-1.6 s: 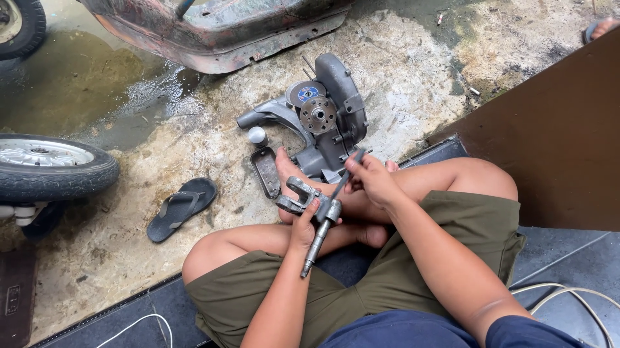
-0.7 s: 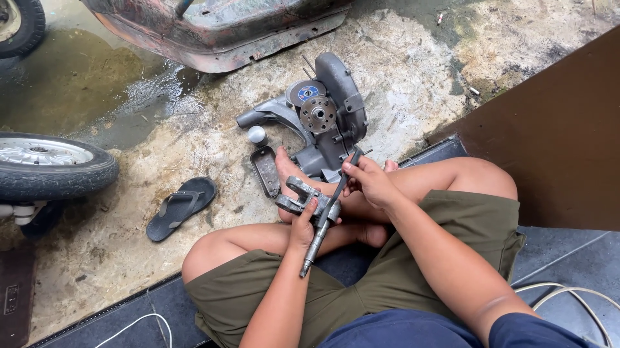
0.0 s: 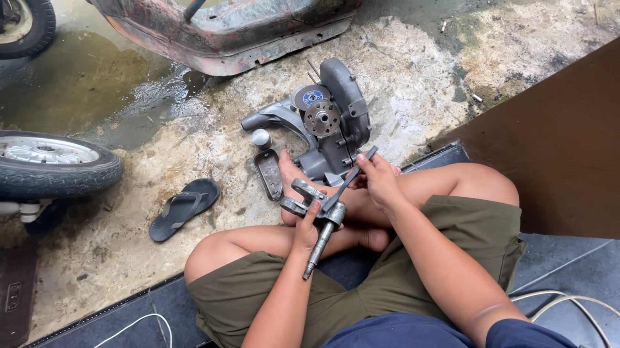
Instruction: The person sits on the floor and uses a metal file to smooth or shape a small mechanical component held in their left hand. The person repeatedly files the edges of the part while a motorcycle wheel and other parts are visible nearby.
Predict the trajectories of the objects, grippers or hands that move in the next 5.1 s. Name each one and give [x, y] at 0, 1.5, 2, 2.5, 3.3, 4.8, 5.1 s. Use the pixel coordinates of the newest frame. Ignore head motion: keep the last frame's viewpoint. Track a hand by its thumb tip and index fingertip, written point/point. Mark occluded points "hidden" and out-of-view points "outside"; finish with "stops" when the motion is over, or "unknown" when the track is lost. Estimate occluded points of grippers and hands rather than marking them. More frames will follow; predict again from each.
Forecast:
dark metal hand file: [351, 178] [344, 189] [350, 179] [341, 183] [354, 168] stops
right hand: [359, 155]/[357, 160] [341, 173]/[341, 176] [358, 157]/[356, 159] [331, 189]/[334, 180] [341, 175]/[343, 170] stops

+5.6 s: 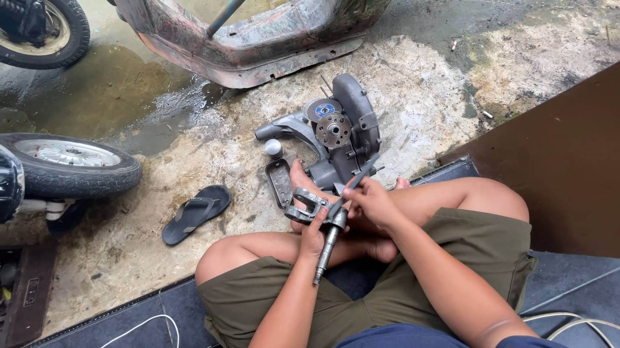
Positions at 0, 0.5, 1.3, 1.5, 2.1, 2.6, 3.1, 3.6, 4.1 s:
dark metal hand file: [355, 184] [351, 187] [350, 188] [346, 193] [353, 182] [354, 182] [355, 183] [352, 187] [351, 191]
right hand: [344, 191]/[345, 189] [340, 199]/[340, 194] [340, 200]/[341, 195] [333, 209]/[336, 203] [340, 194]/[341, 188] [342, 193]/[344, 189] [345, 190]/[346, 187] [342, 193]/[343, 191] [340, 201]/[341, 197]

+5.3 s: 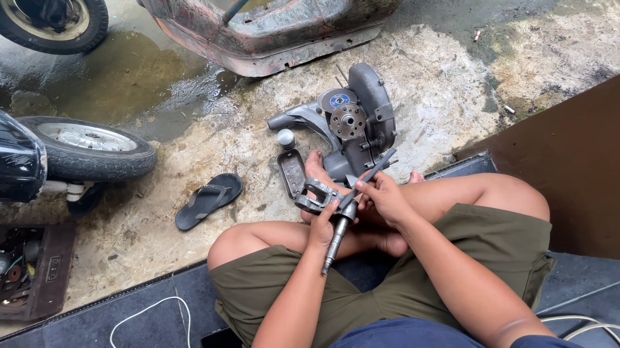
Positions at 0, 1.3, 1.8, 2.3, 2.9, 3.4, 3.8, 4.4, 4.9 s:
left hand: [342, 200]/[343, 197] [337, 198]/[336, 192] [338, 200]/[337, 195] [346, 199]/[345, 193] [344, 201]/[341, 193] [344, 200]/[342, 193] [334, 197]/[332, 190] [344, 201]/[342, 192] [349, 200]/[345, 194]
right hand: [357, 183]/[358, 180] [348, 198]/[349, 194] [351, 192]/[351, 188] [354, 188]/[354, 185] [350, 195]/[351, 191] [353, 193]/[353, 189] [352, 196]/[353, 191] [359, 180]/[359, 179] [354, 188]/[354, 186]

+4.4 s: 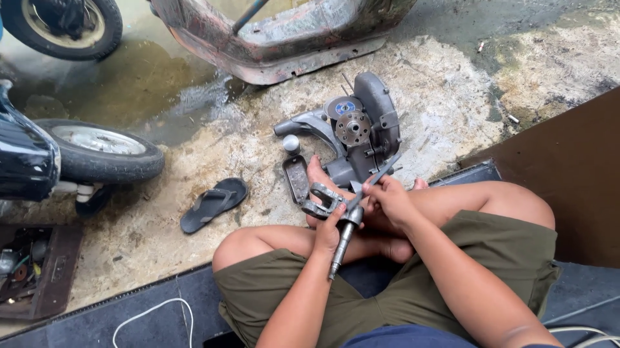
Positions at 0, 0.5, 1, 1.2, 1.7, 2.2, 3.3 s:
forked metal part with shaft: [346, 219] [346, 220] [345, 220] [347, 221] [342, 211] [346, 213] [335, 207]
left hand: [349, 206]/[347, 197] [354, 205]/[350, 199] [347, 203]/[351, 203] [346, 204]/[351, 201] [338, 200]/[334, 189] [341, 203]/[340, 194] [325, 195]/[321, 188]
right hand: [364, 185]/[364, 184] [360, 193]/[360, 191] [361, 188]/[361, 186] [359, 194]/[359, 191] [358, 196]/[359, 193] [362, 189]/[363, 186] [357, 198]/[361, 195]

